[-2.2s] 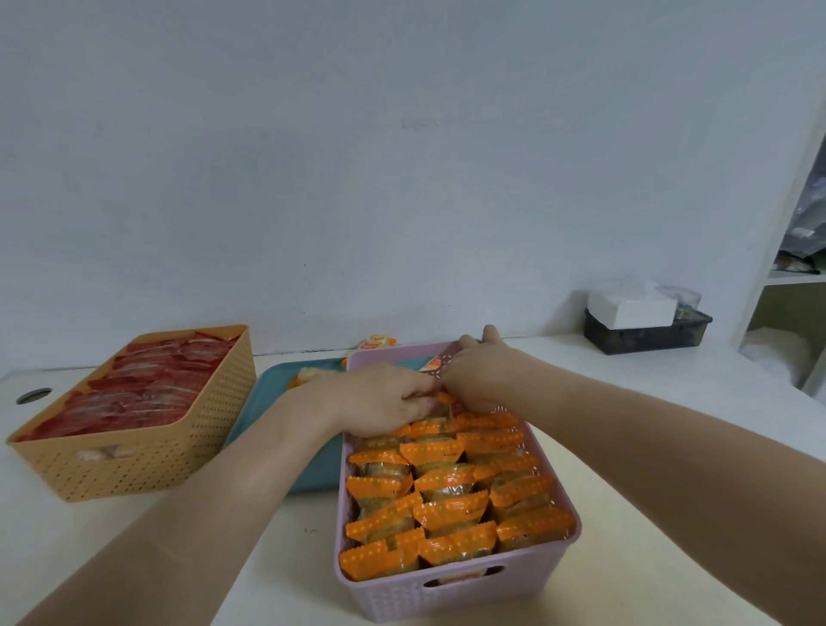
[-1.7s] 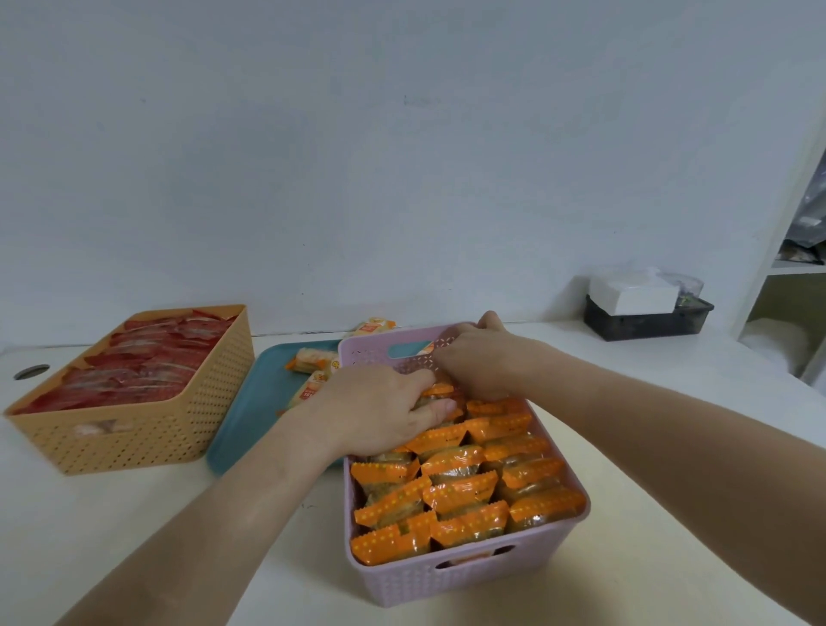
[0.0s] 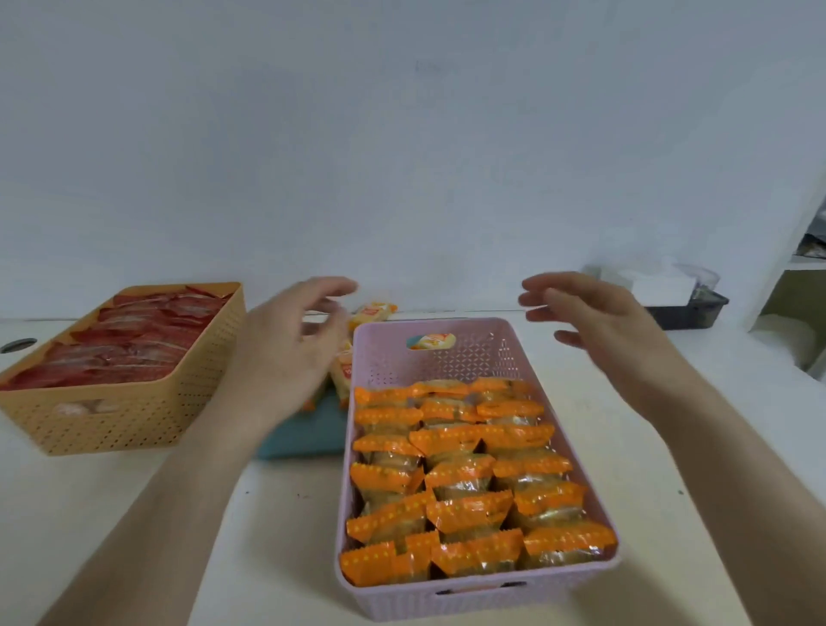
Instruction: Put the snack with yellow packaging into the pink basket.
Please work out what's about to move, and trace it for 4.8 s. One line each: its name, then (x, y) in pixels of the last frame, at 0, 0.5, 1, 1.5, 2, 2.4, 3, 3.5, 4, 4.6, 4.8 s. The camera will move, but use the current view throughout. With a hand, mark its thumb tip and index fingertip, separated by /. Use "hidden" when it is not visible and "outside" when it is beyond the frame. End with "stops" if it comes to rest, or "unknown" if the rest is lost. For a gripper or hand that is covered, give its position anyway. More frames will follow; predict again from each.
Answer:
yellow-orange snack packet: hidden (344, 346) (312, 322) (315, 228) (359, 231) (398, 318) (387, 355) (422, 352) (427, 364) (430, 369) (431, 370)
yellow-orange snack packet: hidden hidden (289, 389) (322, 309) (364, 301) (378, 356) hidden hidden hidden hidden hidden
yellow-orange snack packet: hidden hidden (465, 315) (437, 329) (436, 300) (446, 322) (433, 341) (485, 368) (485, 360) (488, 362) hidden
left hand: (344, 307)/(360, 284) (373, 361)/(350, 352) (335, 351)/(310, 300) (349, 266)/(316, 190) (395, 245)/(372, 211) (430, 337)/(417, 298) (424, 359)/(405, 364) (435, 365)/(435, 336) (438, 362)/(439, 362) (465, 375)/(455, 372) (461, 372)/(437, 371)

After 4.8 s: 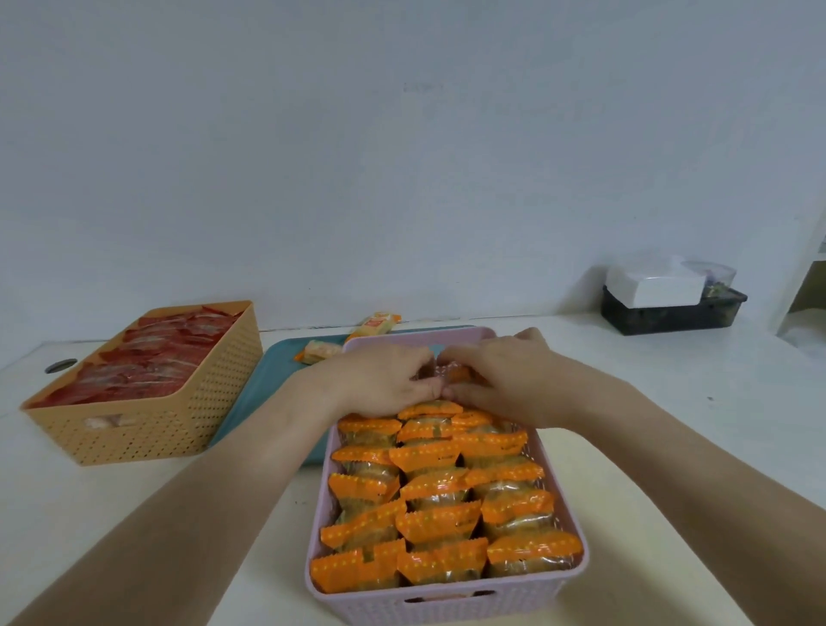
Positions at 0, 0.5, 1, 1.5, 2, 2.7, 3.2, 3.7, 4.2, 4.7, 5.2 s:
yellow-orange snack packet: (374, 325) (374, 325) (374, 325) (374, 325) (372, 336) (382, 336) (391, 282) (390, 335) (397, 361) (413, 360) (413, 360)
yellow-orange snack packet: (319, 352) (319, 352) (319, 352) (319, 352) (343, 354) (358, 349) (316, 202) (290, 229) (331, 314) (372, 278) (458, 323)
yellow-orange snack packet: hidden hidden hidden (364, 346) (365, 357) (352, 321) (335, 274) (333, 308) (343, 355) (357, 356) (397, 363)
left hand: (449, 384)/(429, 383) (391, 383)/(405, 364) (395, 379)/(374, 403) (348, 319)/(349, 303) (363, 380)/(383, 348) (377, 363)/(371, 350) (344, 207)/(344, 202) (314, 219)/(329, 238) (359, 314)/(356, 298) (420, 328)/(384, 236) (409, 344)/(410, 347)
right hand: (433, 379)/(432, 366) (404, 396)/(394, 381) (404, 376)/(422, 388) (391, 300)/(383, 281) (407, 354)/(356, 322) (400, 358)/(361, 336) (385, 269)/(369, 224) (395, 333)/(386, 302) (400, 356)/(385, 340) (388, 291)/(386, 258) (463, 326)/(446, 299)

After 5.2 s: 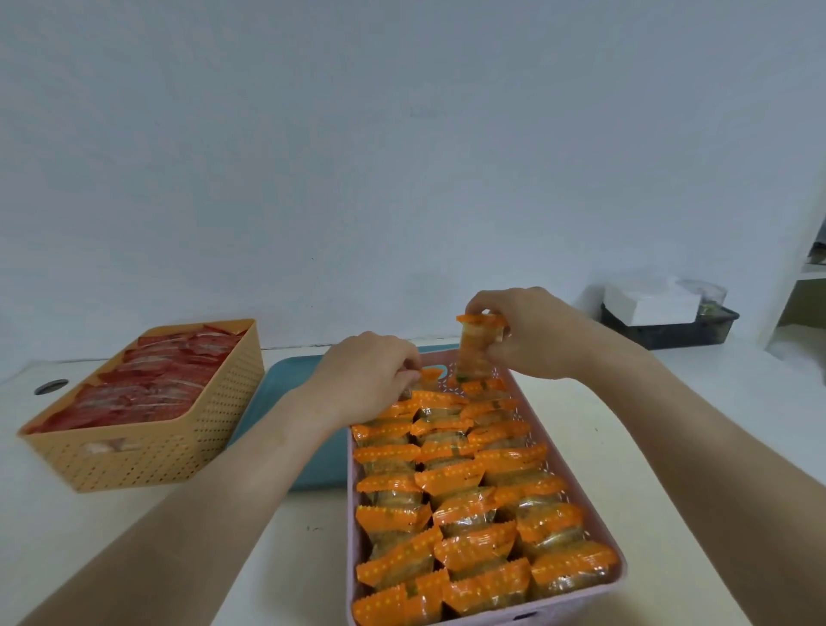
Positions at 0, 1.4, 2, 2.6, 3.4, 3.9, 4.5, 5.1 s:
pink perforated basket: (470, 501) (470, 501) (457, 478) (432, 384) (455, 384) stops
yellow basket of red packets: (152, 405) (152, 405) (152, 405) (152, 405) (152, 405) (152, 405) (154, 403) (287, 392)
left hand: (421, 365)/(421, 367) (446, 460)/(428, 385) (368, 484)/(378, 440) (369, 370)/(385, 338) (378, 353)/(390, 343) (174, 386)/(195, 359) (60, 420)/(63, 401) (215, 396)/(203, 382)
right hand: (477, 347)/(458, 319) (448, 431)/(449, 375) (541, 436)/(507, 433) (507, 347)/(477, 339) (514, 338)/(512, 326) (242, 390)/(240, 377) (184, 397)/(173, 391) (336, 385)/(326, 389)

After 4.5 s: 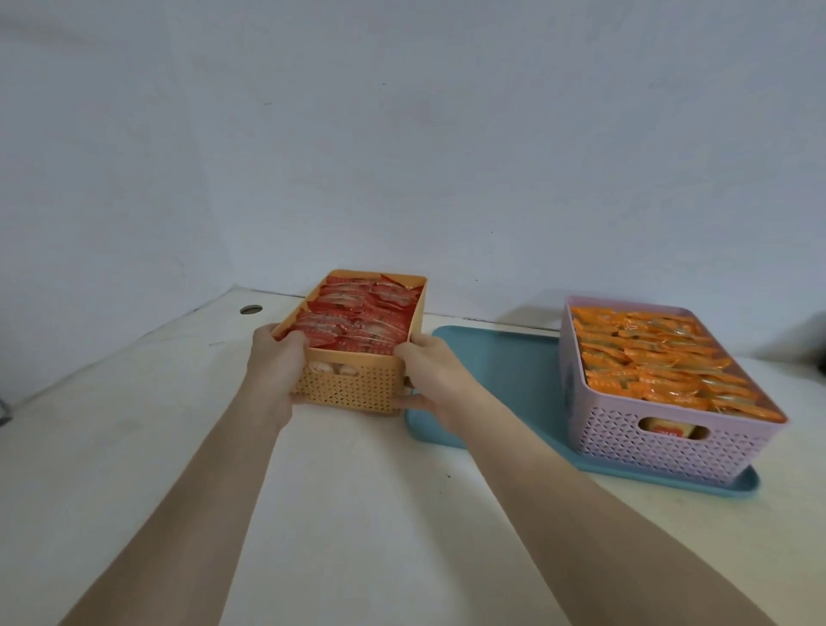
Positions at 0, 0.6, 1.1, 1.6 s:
yellow basket of red packets: (355, 342) (481, 359) (493, 365) (501, 364)
left hand: (302, 340)/(298, 325) (431, 348)/(413, 333) (454, 353)/(429, 328) (506, 379)/(509, 373)
right hand: (397, 343)/(382, 335) (543, 364)/(525, 364) (599, 365)/(587, 348) (661, 410)/(655, 405)

